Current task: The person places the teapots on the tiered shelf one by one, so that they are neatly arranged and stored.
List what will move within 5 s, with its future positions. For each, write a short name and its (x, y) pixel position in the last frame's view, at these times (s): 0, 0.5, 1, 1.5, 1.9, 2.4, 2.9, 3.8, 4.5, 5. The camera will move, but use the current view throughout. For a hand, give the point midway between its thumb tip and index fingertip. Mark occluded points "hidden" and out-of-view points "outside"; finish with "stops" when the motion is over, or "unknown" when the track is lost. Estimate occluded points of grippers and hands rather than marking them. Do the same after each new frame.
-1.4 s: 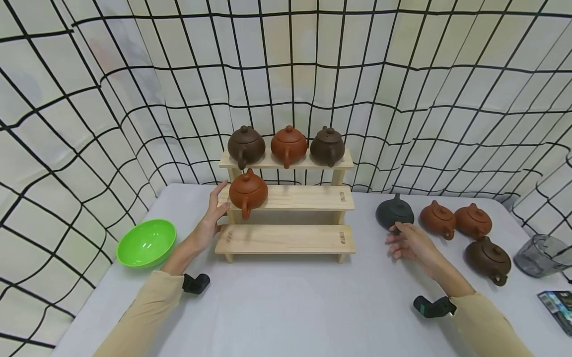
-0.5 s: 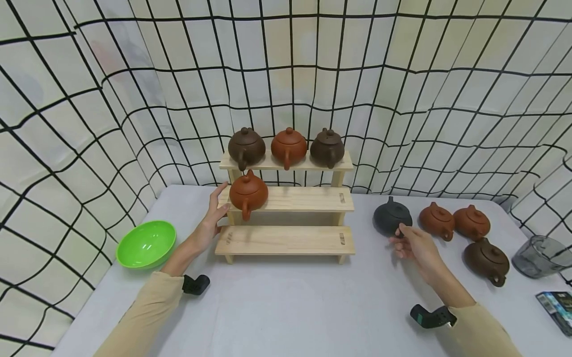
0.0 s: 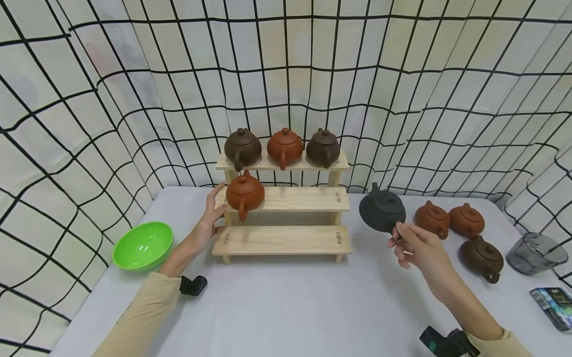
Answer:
black teapot: (382, 210) (335, 207) (303, 199) (297, 196) (292, 194) stops
right hand: (381, 229) (339, 230) (307, 219) (296, 213) (283, 211) (276, 212) (296, 221) (442, 248) (496, 266) (475, 276)

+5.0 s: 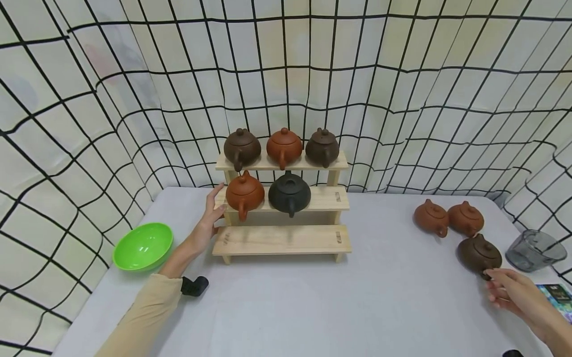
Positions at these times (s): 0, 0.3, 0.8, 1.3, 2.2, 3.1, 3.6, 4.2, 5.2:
dark brown teapot: (479, 255) (478, 253) (474, 255) (440, 250) (341, 192) (329, 191) stops
right hand: (474, 274) (463, 268) (465, 269) (446, 265) (346, 210) (325, 207) (320, 208) stops

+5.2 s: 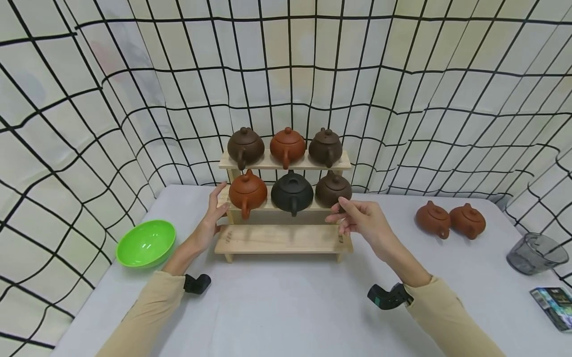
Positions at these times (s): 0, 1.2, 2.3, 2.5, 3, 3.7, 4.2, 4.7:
red clay teapot: (433, 219) (433, 219) (432, 217) (433, 218) (429, 209) (373, 212) (302, 248) (274, 241)
right hand: (323, 207) (445, 226) (420, 230) (420, 231) (427, 225) (391, 235) (317, 263) (280, 258)

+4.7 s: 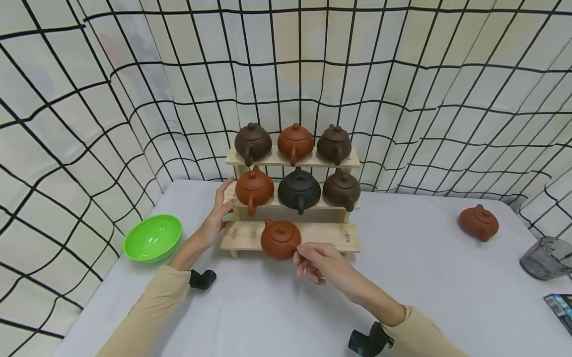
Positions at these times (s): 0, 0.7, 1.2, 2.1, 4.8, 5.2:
red clay teapot: (281, 239) (271, 229) (267, 228) stops
right hand: (286, 257) (267, 247) (248, 251) (268, 256) unknown

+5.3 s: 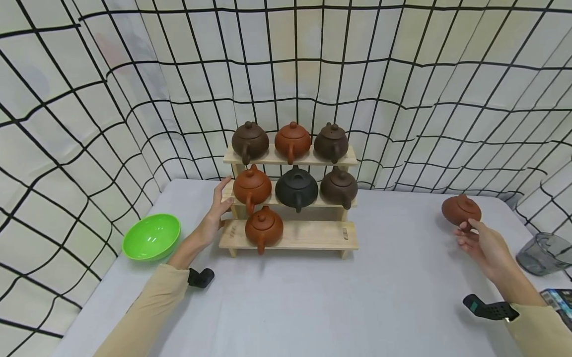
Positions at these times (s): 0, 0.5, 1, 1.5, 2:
red clay teapot: (461, 210) (415, 186) (339, 237) (323, 247) hidden
right hand: (450, 221) (418, 211) (363, 251) (334, 261) unknown

